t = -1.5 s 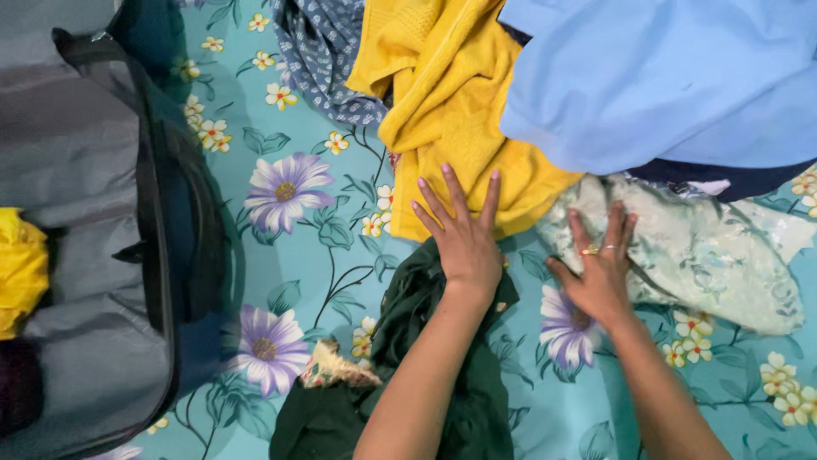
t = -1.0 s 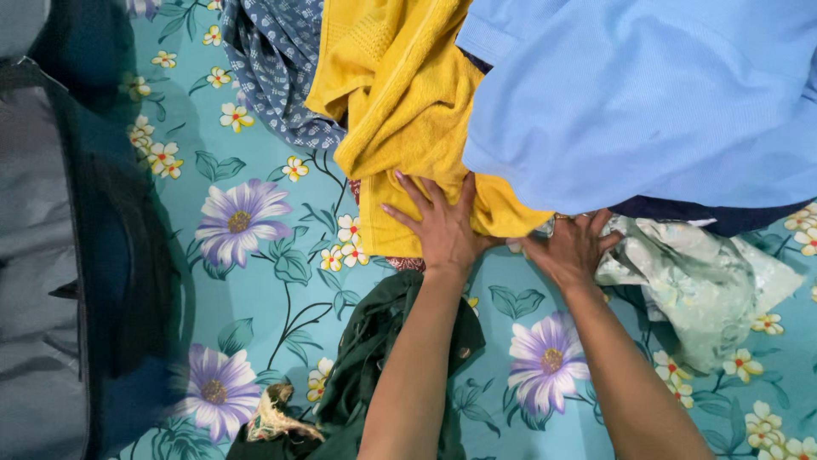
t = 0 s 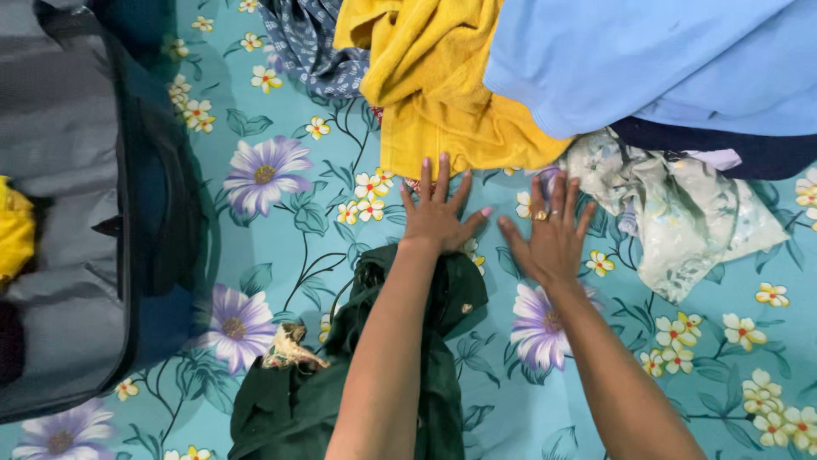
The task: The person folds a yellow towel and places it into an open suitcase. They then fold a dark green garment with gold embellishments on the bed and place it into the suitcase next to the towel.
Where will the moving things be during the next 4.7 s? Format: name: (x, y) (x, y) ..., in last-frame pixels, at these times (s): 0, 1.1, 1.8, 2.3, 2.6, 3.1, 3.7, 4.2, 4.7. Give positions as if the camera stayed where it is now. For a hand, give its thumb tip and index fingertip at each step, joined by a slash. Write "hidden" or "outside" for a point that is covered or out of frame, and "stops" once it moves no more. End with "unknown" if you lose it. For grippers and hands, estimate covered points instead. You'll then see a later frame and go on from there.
dark green garment with gold trim: (342, 371) (392, 301) (411, 316) (363, 376) (362, 378) (359, 355) (345, 343) (368, 347) (363, 357)
left hand: (493, 214)/(468, 170) (253, 245)/(236, 214) (340, 296)/(321, 284) (314, 288)/(301, 252) (386, 325)/(377, 298) (391, 269)/(364, 221) (443, 364)/(479, 326) (473, 416)/(508, 408) (428, 307)/(435, 243)
right hand: (502, 220)/(537, 180) (550, 274)/(566, 254) (491, 293)/(518, 254) (483, 304)/(526, 246) (540, 267)/(548, 259) (520, 351)/(521, 353) (529, 307)/(562, 253) (594, 225)/(594, 201) (525, 258)/(553, 202)

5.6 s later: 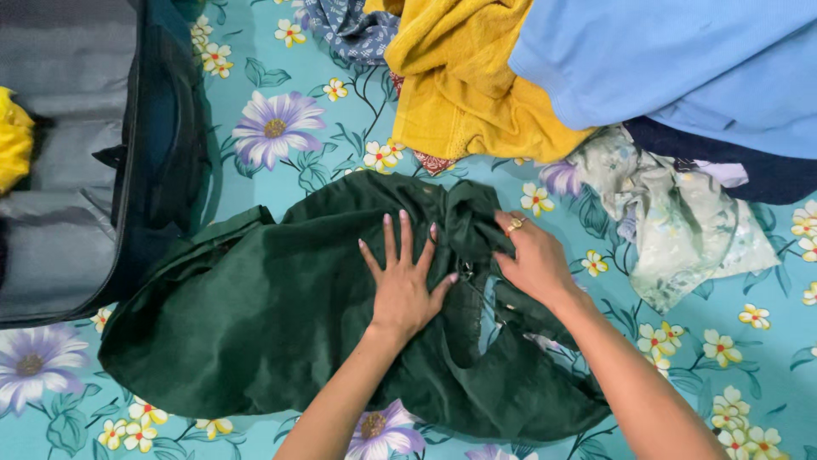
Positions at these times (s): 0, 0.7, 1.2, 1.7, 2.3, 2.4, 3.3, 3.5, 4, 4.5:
dark green garment with gold trim: (351, 313) (445, 292) (453, 313) (437, 313) (423, 318) (437, 315) (444, 292) (461, 291) (431, 295) (445, 299)
left hand: (454, 279)/(432, 226) (521, 262)/(516, 204) (407, 275)/(379, 243) (277, 263)/(262, 250) (280, 292)/(235, 245) (310, 296)/(236, 217) (241, 265)/(241, 240) (267, 351)/(273, 304) (216, 242)/(193, 214) (238, 308)/(253, 266)
right hand: (495, 253)/(502, 211) (704, 223)/(704, 199) (460, 276)/(463, 232) (456, 260)/(480, 232) (357, 326)/(354, 307) (356, 344)/(360, 317) (438, 311)/(448, 307) (416, 350)/(425, 333) (496, 281)/(496, 266) (380, 302)/(383, 276)

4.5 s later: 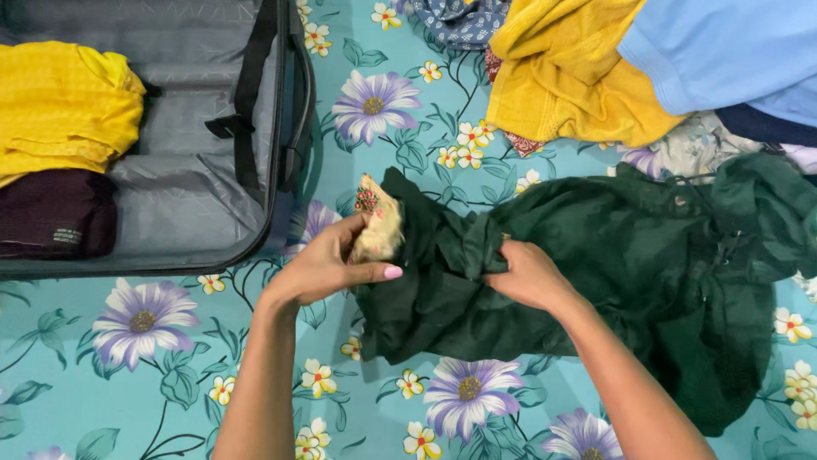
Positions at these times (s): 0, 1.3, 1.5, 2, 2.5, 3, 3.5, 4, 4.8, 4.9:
dark green garment with gold trim: (581, 268) (540, 265) (549, 277) (538, 294) (531, 294) (513, 286) (534, 274) (568, 258) (602, 297) (600, 300)
left hand: (393, 272)/(396, 234) (336, 284)/(298, 289) (401, 291)/(404, 281) (284, 296)/(320, 280) (357, 376)/(360, 365) (346, 342)/(281, 300) (408, 276)/(401, 256) (513, 310)/(542, 279) (756, 369)/(730, 313) (714, 326)/(706, 285)
right hand: (489, 277)/(486, 253) (514, 170)/(511, 141) (486, 207)/(479, 195) (487, 228)/(485, 211) (440, 214)/(425, 202) (373, 226)/(378, 166) (530, 235)/(524, 202) (680, 216)/(776, 183) (809, 256)/(815, 245) (779, 262)/(789, 242)

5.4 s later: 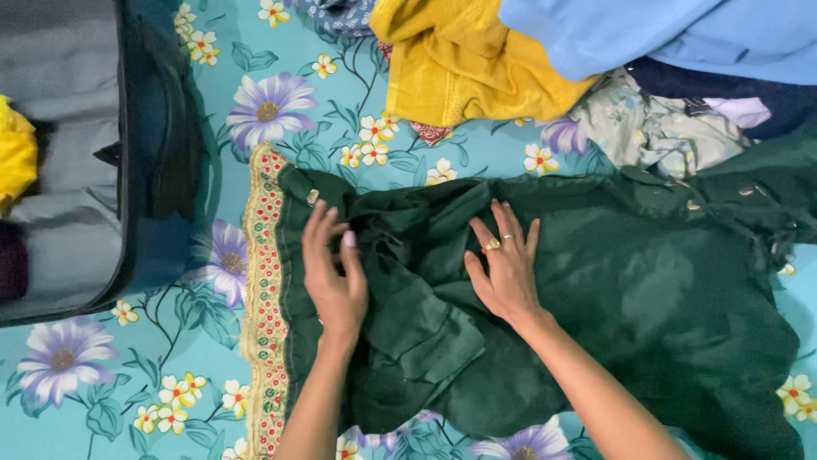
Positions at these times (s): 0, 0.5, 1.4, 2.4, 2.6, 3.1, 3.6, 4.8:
dark green garment with gold trim: (523, 307) (506, 295) (509, 291) (503, 281) (503, 278) (490, 294) (490, 296) (478, 313)
left hand: (349, 239)/(334, 213) (256, 200)/(240, 198) (329, 202)/(314, 200) (310, 165)/(286, 153) (296, 153)/(281, 148) (323, 274)/(314, 225) (305, 305)/(296, 306) (402, 411)/(324, 325)
right hand: (466, 252)/(473, 216) (418, 249)/(446, 199) (433, 232)/(435, 199) (414, 242)/(429, 203) (417, 242)/(430, 203) (420, 246)/(430, 207) (426, 253)/(436, 200) (315, 287)/(316, 278)

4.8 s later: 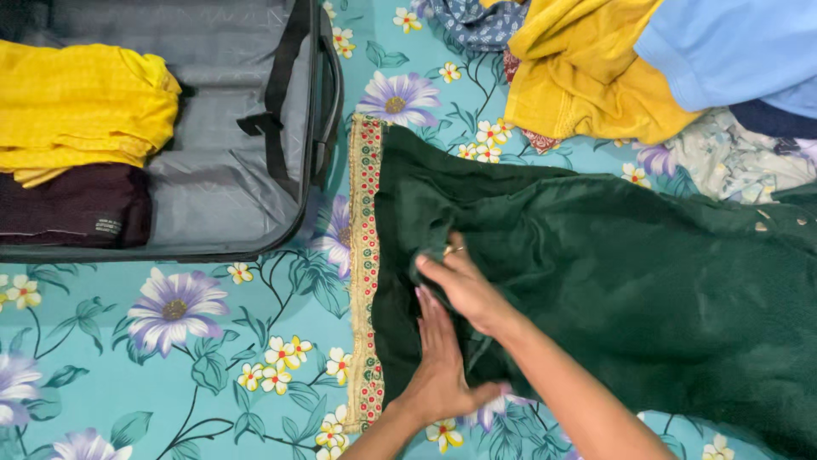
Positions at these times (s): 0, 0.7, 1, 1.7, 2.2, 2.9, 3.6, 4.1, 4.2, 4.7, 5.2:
dark green garment with gold trim: (594, 294) (558, 285) (556, 286) (543, 281) (547, 281) (559, 282) (549, 278) (553, 277) (552, 278) stops
left hand: (504, 385)/(435, 295) (346, 294)/(318, 292) (397, 209)/(390, 168) (360, 144)/(363, 136) (439, 206)/(421, 162) (434, 261)/(430, 230) (435, 369)/(452, 351) (407, 387)/(445, 350) (399, 385)/(437, 351) (410, 412)/(434, 405) (414, 446)/(411, 415)
right hand: (422, 260)/(414, 254) (457, 211)/(460, 188) (451, 206)/(451, 196) (453, 189)/(451, 154) (469, 233)/(471, 191) (509, 283)/(509, 239) (504, 338)/(499, 337) (535, 373)/(531, 366) (543, 370)/(551, 371) (531, 379)/(524, 376) (524, 408)/(509, 395)

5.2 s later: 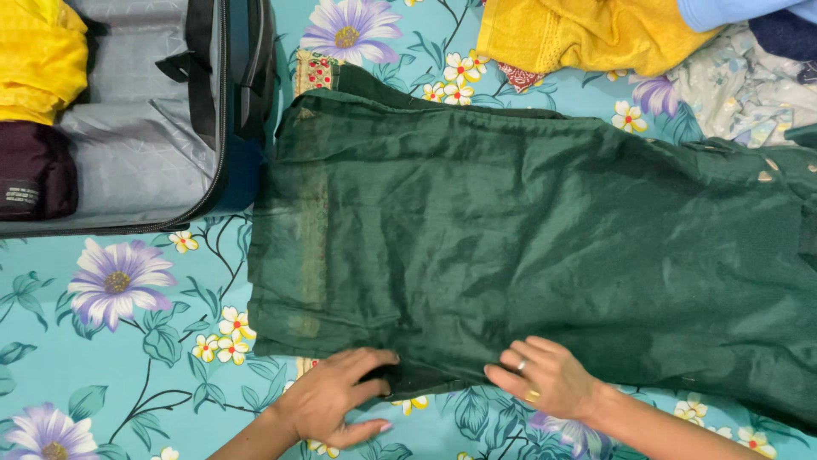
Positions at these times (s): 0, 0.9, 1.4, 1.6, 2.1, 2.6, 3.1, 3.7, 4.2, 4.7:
dark green garment with gold trim: (543, 249) (536, 254) (530, 251) (516, 260) (520, 260) (551, 257) (561, 252) (565, 258) stops
left hand: (380, 424)/(379, 394) (435, 308)/(436, 260) (402, 175)/(363, 126) (416, 156)/(390, 104) (389, 118)/(367, 76) (588, 166)/(571, 118) (595, 164)/(575, 114) (633, 191)/(630, 142) (765, 253)/(746, 198) (748, 261)/(781, 213)
right hand: (507, 380)/(490, 368) (482, 297)/(474, 273) (519, 178)/(523, 133) (466, 184)/(470, 139) (577, 167)/(593, 118) (595, 168)/(622, 116) (702, 202)/(725, 149) (721, 200)/(761, 145) (759, 192)/(813, 145) (799, 172)/outside

